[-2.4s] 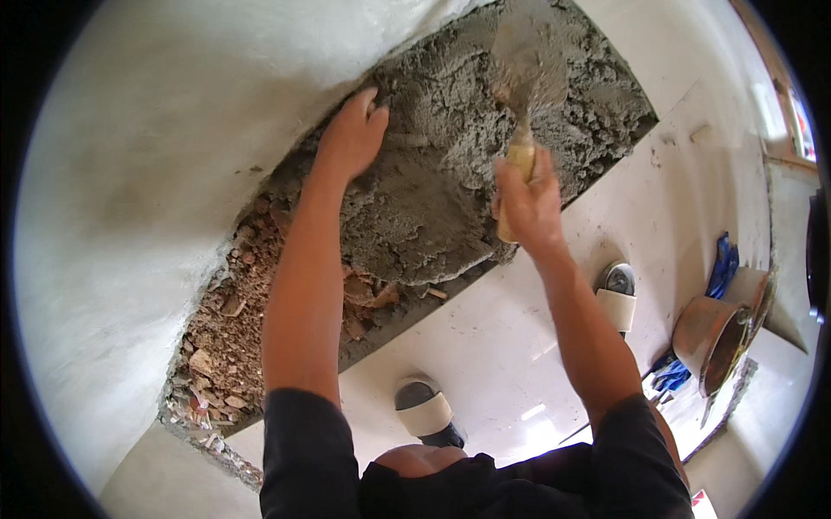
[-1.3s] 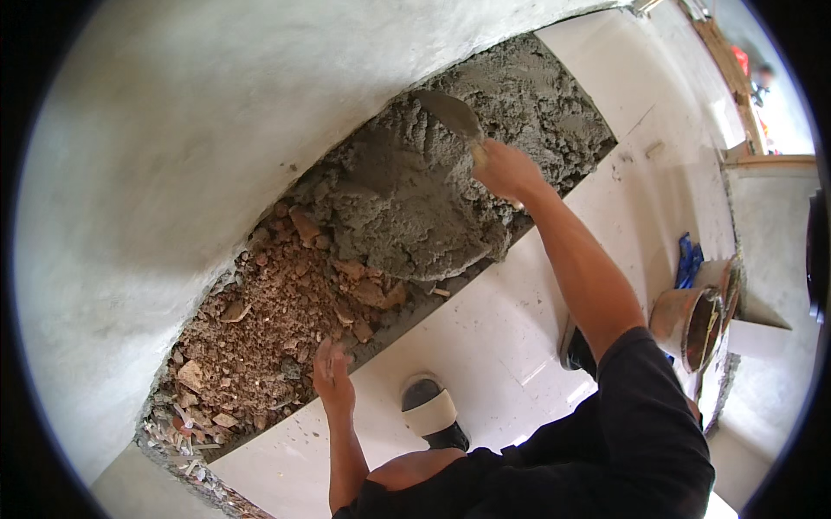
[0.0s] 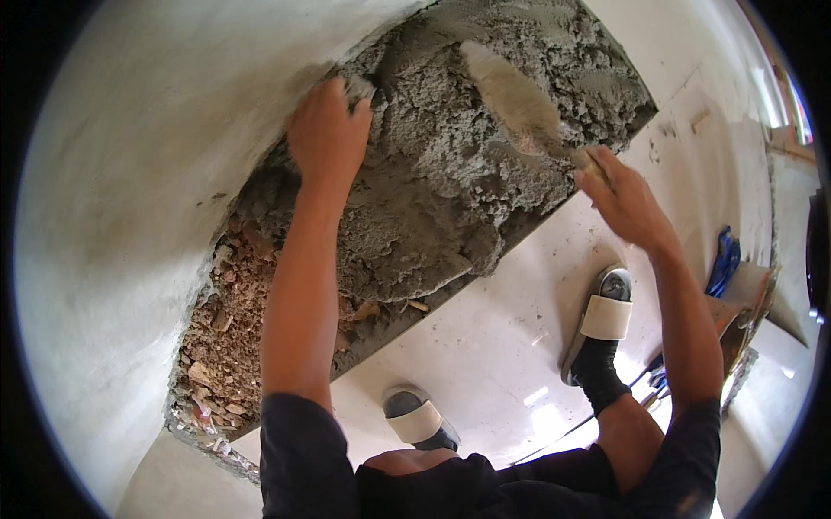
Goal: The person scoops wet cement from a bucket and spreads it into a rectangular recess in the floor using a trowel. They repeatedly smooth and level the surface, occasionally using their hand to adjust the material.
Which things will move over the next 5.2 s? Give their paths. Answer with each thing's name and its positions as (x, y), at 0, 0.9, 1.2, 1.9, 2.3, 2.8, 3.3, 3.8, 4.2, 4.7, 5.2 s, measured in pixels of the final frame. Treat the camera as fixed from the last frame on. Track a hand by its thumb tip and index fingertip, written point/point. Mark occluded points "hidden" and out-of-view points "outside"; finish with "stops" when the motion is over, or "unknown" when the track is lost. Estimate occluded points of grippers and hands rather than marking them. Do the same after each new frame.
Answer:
wooden-handled trowel: (526, 114) (456, 95) (487, 94) (494, 94) (538, 253) (499, 220) (429, 263) (540, 163) (620, 97) (613, 107) (608, 114)
small cement-coated stone: (357, 90) (303, 430) (312, 436) (307, 445) stops
left hand: (359, 107)/(330, 86) (303, 428)/(298, 430) (309, 434)/(306, 439) (313, 384)/(290, 376) (344, 354)/(337, 324) (334, 385)/(330, 370) (353, 391)/(347, 378) (354, 386)/(350, 376) (351, 396)/(348, 386) (351, 411)/(349, 405) (360, 413)/(357, 410)
right hand: (580, 172)/(586, 159) (509, 131)/(524, 118) (495, 127)/(523, 134) (515, 156)/(538, 136) (559, 340)/(577, 307) (538, 270)/(549, 251) (484, 299)/(486, 278) (581, 205)/(592, 192) (639, 145)/(646, 143) (645, 143)/(652, 142) (637, 146)/(637, 152)

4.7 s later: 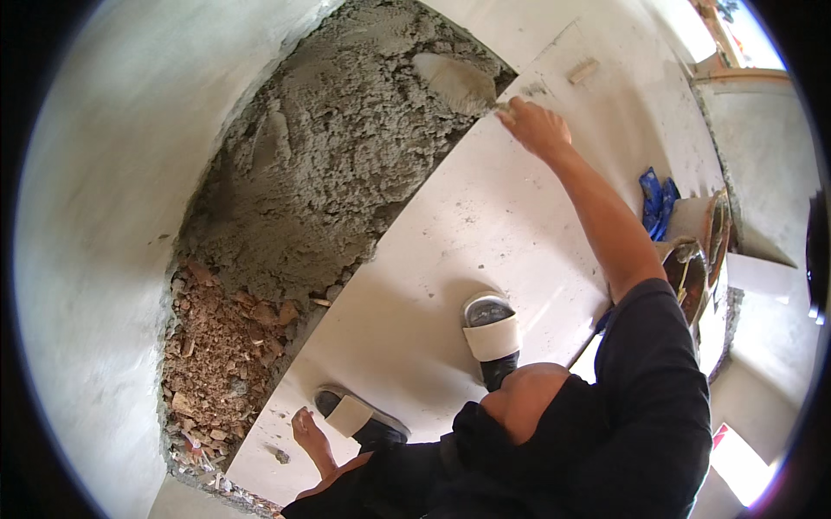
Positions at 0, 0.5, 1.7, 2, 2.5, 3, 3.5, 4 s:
wooden-handled trowel: (465, 87) (460, 95) (306, 144) (275, 114) (285, 152) (383, 189) (525, 40) (521, 83)
left hand: (301, 412)/(303, 409) (309, 414)/(310, 414) (329, 438)/(329, 433) (333, 437)/(333, 432) (332, 434)/(334, 429) (323, 425)/(325, 421) stops
right hand: (503, 109)/(518, 106) (492, 114)/(505, 121) (353, 139)/(345, 129) (322, 116)/(318, 106) (345, 159)/(346, 141) (432, 212)/(432, 204) (536, 99)/(548, 91) (564, 110)/(553, 99)

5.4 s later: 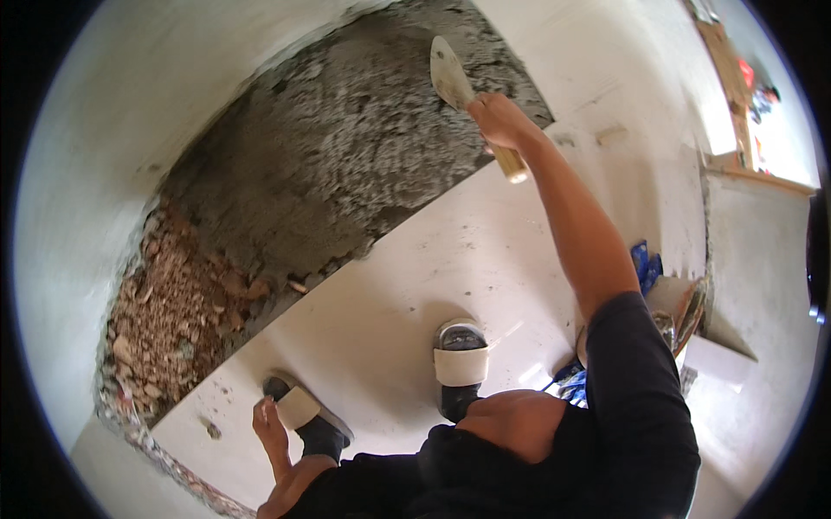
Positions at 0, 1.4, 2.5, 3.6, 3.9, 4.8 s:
wooden-handled trowel: (457, 86) (214, 216) (362, 187) (358, 269) (311, 240) (319, 220)
flat dark tile shard: (297, 285) (297, 285) (297, 285) (296, 286) (292, 284) (220, 297)
left hand: (268, 402)/(270, 399) (258, 363)/(265, 359) (257, 348)/(267, 350) (304, 283)/(298, 284) (309, 281)/(302, 284) (216, 303)/(227, 302)
right hand: (479, 107)/(481, 120) (219, 228)/(236, 232) (381, 210)/(400, 227) (390, 306)/(422, 302) (348, 292)/(370, 281) (341, 277)/(367, 265)

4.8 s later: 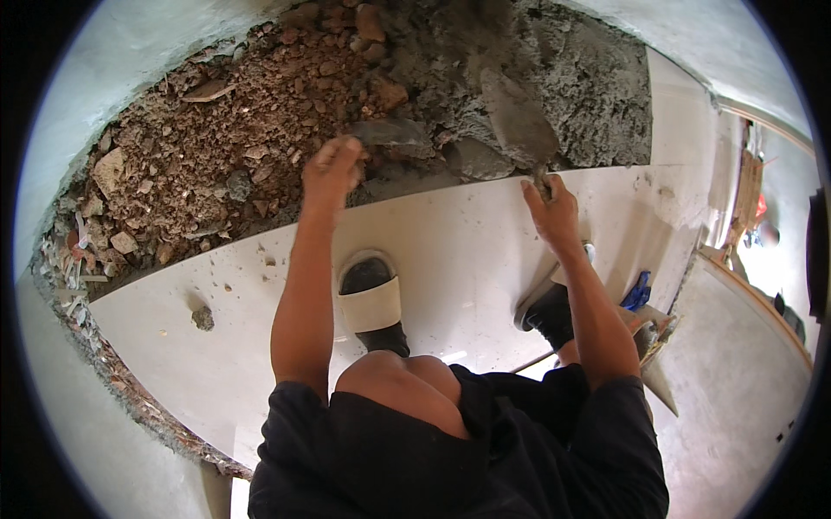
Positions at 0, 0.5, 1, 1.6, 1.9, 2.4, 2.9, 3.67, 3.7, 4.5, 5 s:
wooden-handled trowel: (525, 130) (511, 120) (508, 126) (502, 134) (483, 76) (518, 153) (508, 166) (520, 121) (527, 110) (551, 44) (551, 51)
flat dark tile shard: (387, 136) (326, 136) (296, 148) (288, 161) stops
left hand: (349, 142)/(355, 148) (326, 145)/(317, 127) (292, 169)/(295, 161) (414, 165)/(384, 138) (431, 161)/(394, 133) (441, 193)/(425, 160) (402, 189)/(390, 162) (375, 197)/(346, 171) stops
right hand: (526, 185)/(538, 187) (526, 179)/(537, 181) (526, 177)/(541, 178) (537, 162)/(551, 149) (528, 122)/(534, 109) (575, 199)/(578, 185) (566, 198)/(571, 187) (544, 176)/(558, 179) (548, 163)/(562, 167) (567, 85)/(580, 91) (572, 93)/(585, 103)

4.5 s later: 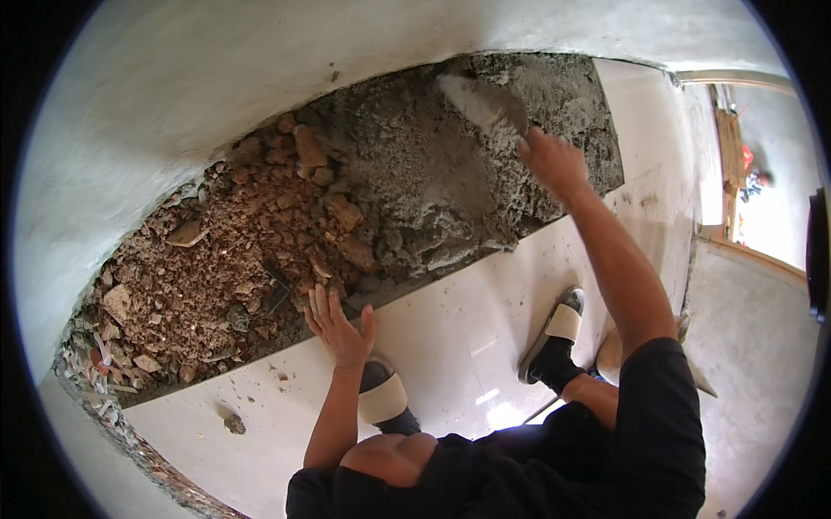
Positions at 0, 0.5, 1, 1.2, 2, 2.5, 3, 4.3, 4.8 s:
wooden-handled trowel: (491, 108) (493, 113) (542, 111) (467, 128) (601, 130) (589, 119) (574, 98) (614, 114) (632, 181)
right hand: (516, 150)/(531, 148) (524, 154)/(540, 157) (546, 137)/(545, 154) (504, 154)/(515, 159) (606, 155)/(612, 163) (607, 146)/(614, 152) (571, 115)/(563, 126) (628, 125)/(628, 137) (646, 198)/(644, 212)

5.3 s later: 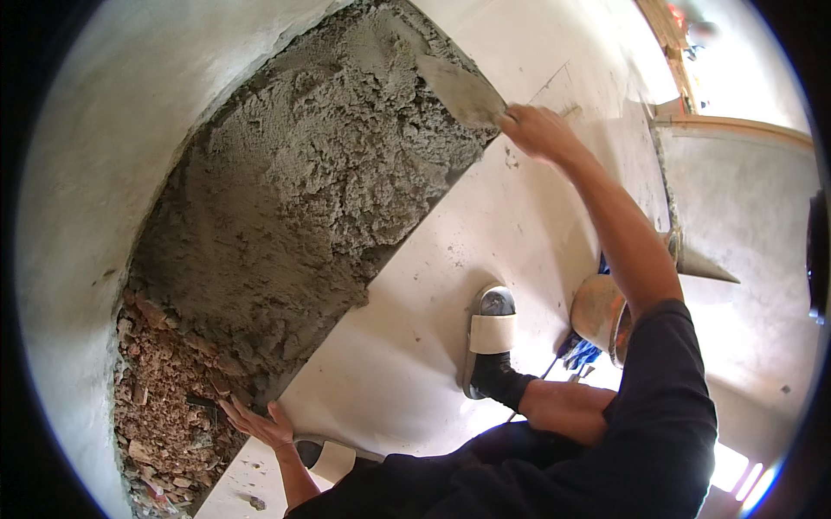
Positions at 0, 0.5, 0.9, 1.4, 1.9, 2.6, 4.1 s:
wooden-handled trowel: (467, 95) (482, 78) (521, 148) (507, 156) (415, 196) (294, 342) (309, 295)
right hand: (507, 119)/(518, 129) (515, 96)/(519, 112) (542, 166)/(546, 184) (515, 171)/(506, 186) (436, 244)/(428, 253) (333, 370)/(344, 368) (375, 324)/(385, 297)

